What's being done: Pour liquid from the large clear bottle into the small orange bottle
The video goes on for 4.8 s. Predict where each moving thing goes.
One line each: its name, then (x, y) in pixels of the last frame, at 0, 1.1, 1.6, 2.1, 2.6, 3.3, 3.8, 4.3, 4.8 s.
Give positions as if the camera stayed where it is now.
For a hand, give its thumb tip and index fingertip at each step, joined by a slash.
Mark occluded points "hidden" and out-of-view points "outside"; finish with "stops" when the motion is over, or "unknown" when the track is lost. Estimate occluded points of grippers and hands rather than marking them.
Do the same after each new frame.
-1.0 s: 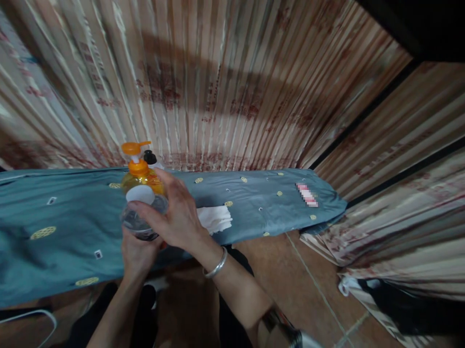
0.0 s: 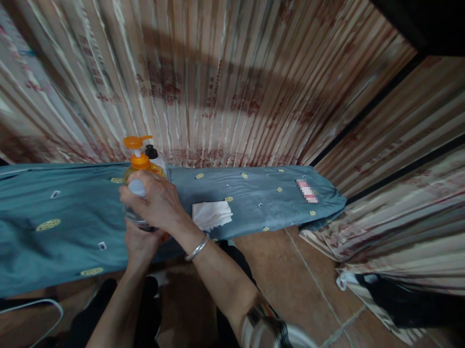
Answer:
large clear bottle with orange label: (142, 218) (149, 217) (150, 214) (152, 213) (153, 211) (150, 217) (151, 214) stops
white bottle cap: (137, 188) (99, 194) (116, 191) (103, 191) (110, 191) hidden hidden (109, 194) (104, 194)
right hand: (118, 190)/(125, 185) (93, 200)/(135, 196) (120, 195)/(140, 188) (120, 200)/(152, 190) (122, 201)/(145, 179) (126, 196)/(135, 191) (126, 196)/(135, 190) (139, 198)/(141, 193) (134, 202)/(132, 190)

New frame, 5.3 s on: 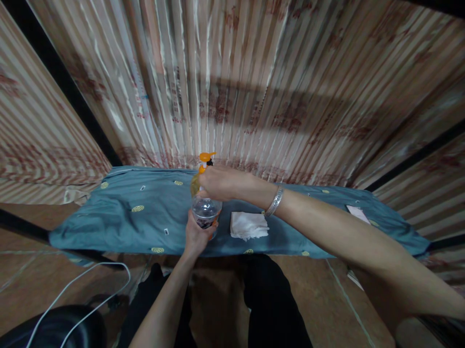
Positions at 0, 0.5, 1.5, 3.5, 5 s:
white bottle cap: (204, 191) (259, 210) (318, 230) stops
small orange bottle: (198, 185) (198, 185) (198, 185) hidden (249, 205)
orange pump dispenser top: (204, 162) (204, 162) (204, 162) hidden (263, 176)
left hand: (217, 222)/(201, 209) (217, 222)/(201, 209) (217, 220)/(198, 209) (213, 231)/(190, 211) (254, 221)/(238, 204)

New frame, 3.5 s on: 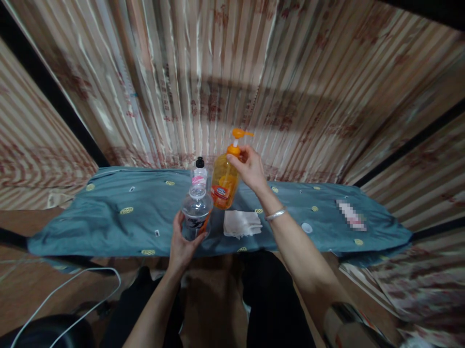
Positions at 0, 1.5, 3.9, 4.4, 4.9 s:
orange pump dispenser top: hidden (252, 174) (251, 177) (270, 168) (300, 132)
left hand: (205, 230)/(181, 211) (247, 220)/(231, 203) unknown

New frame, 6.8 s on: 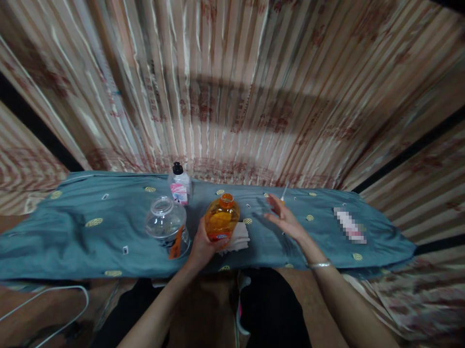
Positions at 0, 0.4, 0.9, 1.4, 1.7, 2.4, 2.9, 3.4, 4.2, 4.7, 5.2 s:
large clear bottle with orange label: (168, 227) (168, 227) (168, 227) (171, 224) (172, 223) (172, 231) (176, 230) (180, 232) (190, 245) (197, 242) (188, 246)
small orange bottle: (222, 219) (222, 220) (229, 219) (232, 219) (232, 217) (233, 217) (233, 218) (231, 219) (228, 223) stops
left hand: (228, 237)/(212, 215) (222, 244)/(203, 216) (172, 273)/(161, 259) unknown
right hand: (264, 215)/(266, 195) (217, 243)/(215, 222) (222, 239)/(226, 218) (225, 237)/(231, 219) (225, 237)/(232, 218) (225, 235)/(232, 219) (224, 235)/(232, 220) (223, 236)/(232, 221) (193, 272)/(209, 220) (171, 276)/(195, 228) (202, 255)/(224, 216)

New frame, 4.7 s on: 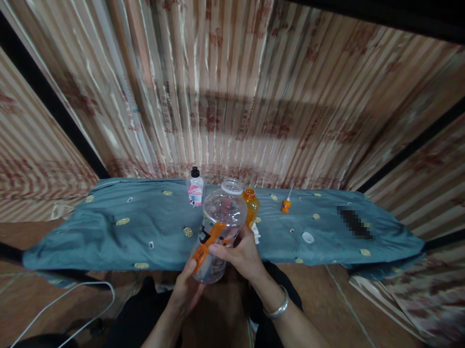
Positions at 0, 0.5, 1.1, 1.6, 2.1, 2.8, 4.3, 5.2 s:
large clear bottle with orange label: (220, 229) (212, 233) (201, 230) (200, 233) (198, 231) (192, 232) (191, 229) (192, 227)
small orange bottle: (249, 209) (249, 209) (243, 212) stops
left hand: (195, 258)/(206, 240) (188, 251)/(200, 247) (179, 247)/(187, 241) (182, 247)/(184, 241) (181, 247)/(181, 241) (173, 246)/(173, 237) (175, 253)/(155, 227) (174, 248)/(168, 231)
right hand: (207, 249)/(219, 217) (226, 238)/(241, 208) (235, 224)/(242, 210) (232, 224)/(241, 210) (233, 225)/(241, 208) (234, 227)/(243, 209) (235, 225)/(244, 204) (235, 225)/(244, 204)

